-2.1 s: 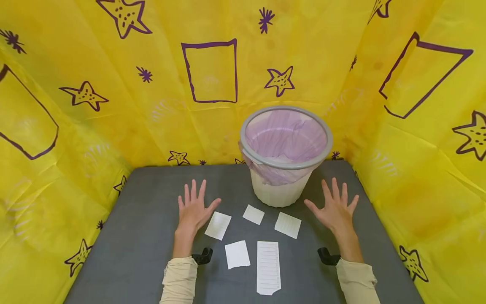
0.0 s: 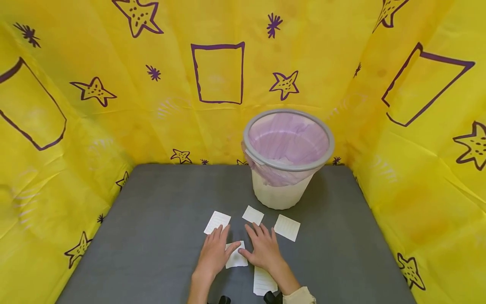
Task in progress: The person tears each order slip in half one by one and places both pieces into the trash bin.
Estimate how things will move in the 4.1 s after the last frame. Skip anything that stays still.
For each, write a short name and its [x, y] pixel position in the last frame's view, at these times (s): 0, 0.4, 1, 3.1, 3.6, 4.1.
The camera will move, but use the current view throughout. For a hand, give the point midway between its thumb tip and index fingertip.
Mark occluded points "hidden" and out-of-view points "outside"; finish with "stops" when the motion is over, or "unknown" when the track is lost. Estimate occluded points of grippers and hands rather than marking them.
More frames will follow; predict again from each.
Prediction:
square white paper slip: [236, 255] [238, 253] [237, 248] [290, 195] [338, 183] [366, 134]
left hand: [231, 236] [231, 252] [231, 246] unknown
right hand: [239, 239] [239, 252] [236, 243] [281, 191] [325, 177] [352, 130]

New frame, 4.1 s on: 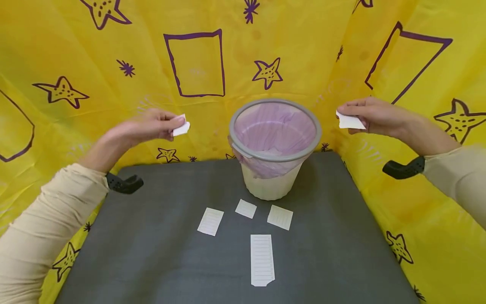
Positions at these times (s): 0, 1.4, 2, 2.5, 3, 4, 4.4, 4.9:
left hand: [182, 129] [230, 102] [185, 113] [193, 159] [208, 193] [250, 218] [254, 225] [253, 243]
right hand: [336, 118] [297, 98] [345, 109] [323, 162] [306, 190] [265, 215] [264, 218] [263, 240]

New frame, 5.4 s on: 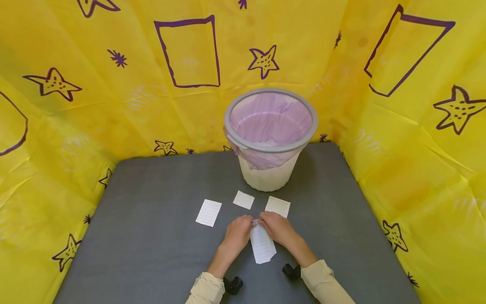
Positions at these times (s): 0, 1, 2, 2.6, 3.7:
long lined paper slip: [262, 243] [263, 220] [302, 199] [328, 178] [292, 119]
left hand: [250, 227] [250, 199] [205, 193] [190, 174] [248, 96]
right hand: [257, 225] [261, 195] [307, 175] [323, 159] [285, 92]

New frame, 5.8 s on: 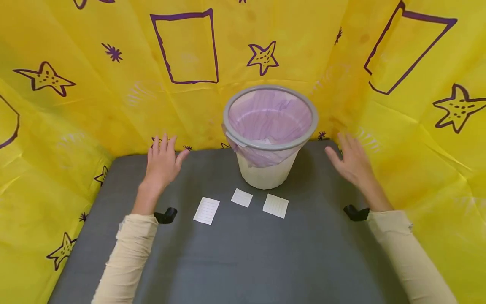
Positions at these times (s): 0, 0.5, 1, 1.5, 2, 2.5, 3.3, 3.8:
left hand: [179, 146] [192, 187] [227, 203] [236, 205] [235, 196] [238, 198] [238, 196] [244, 189]
right hand: [331, 143] [300, 184] [269, 208] [244, 211] [239, 202] [242, 201] [244, 196] [247, 187]

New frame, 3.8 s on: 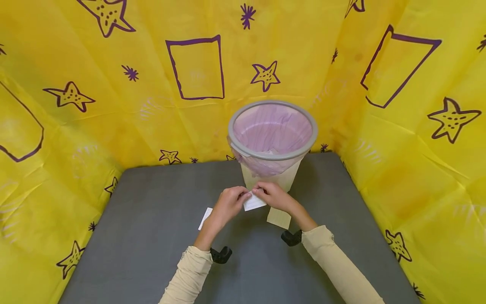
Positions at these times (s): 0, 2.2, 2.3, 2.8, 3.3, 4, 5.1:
small white paper slip: [254, 201] [345, 120] [339, 122] [289, 120] hidden hidden hidden
left hand: [248, 196] [192, 130] [196, 126] [257, 118] [265, 104] [214, 108] [189, 160]
right hand: [251, 195] [338, 118] [332, 117] [283, 116] [275, 110] [316, 105] [319, 155]

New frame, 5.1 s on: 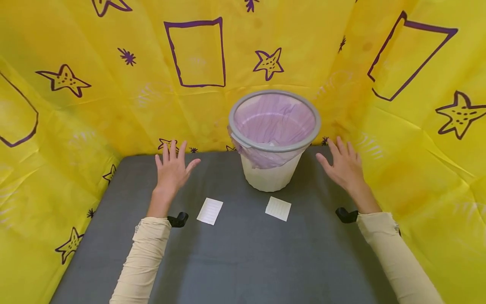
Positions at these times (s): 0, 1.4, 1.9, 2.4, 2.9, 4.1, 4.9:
rectangular white lined slip: [210, 211] [210, 211] [210, 211] [210, 211] [209, 211] [218, 198] [206, 192]
left hand: [189, 151] [214, 208] [216, 207] [206, 204] [208, 202] [211, 190] [195, 184]
right hand: [322, 148] [276, 207] [248, 209] [221, 201] [210, 208] [212, 189] [230, 184]

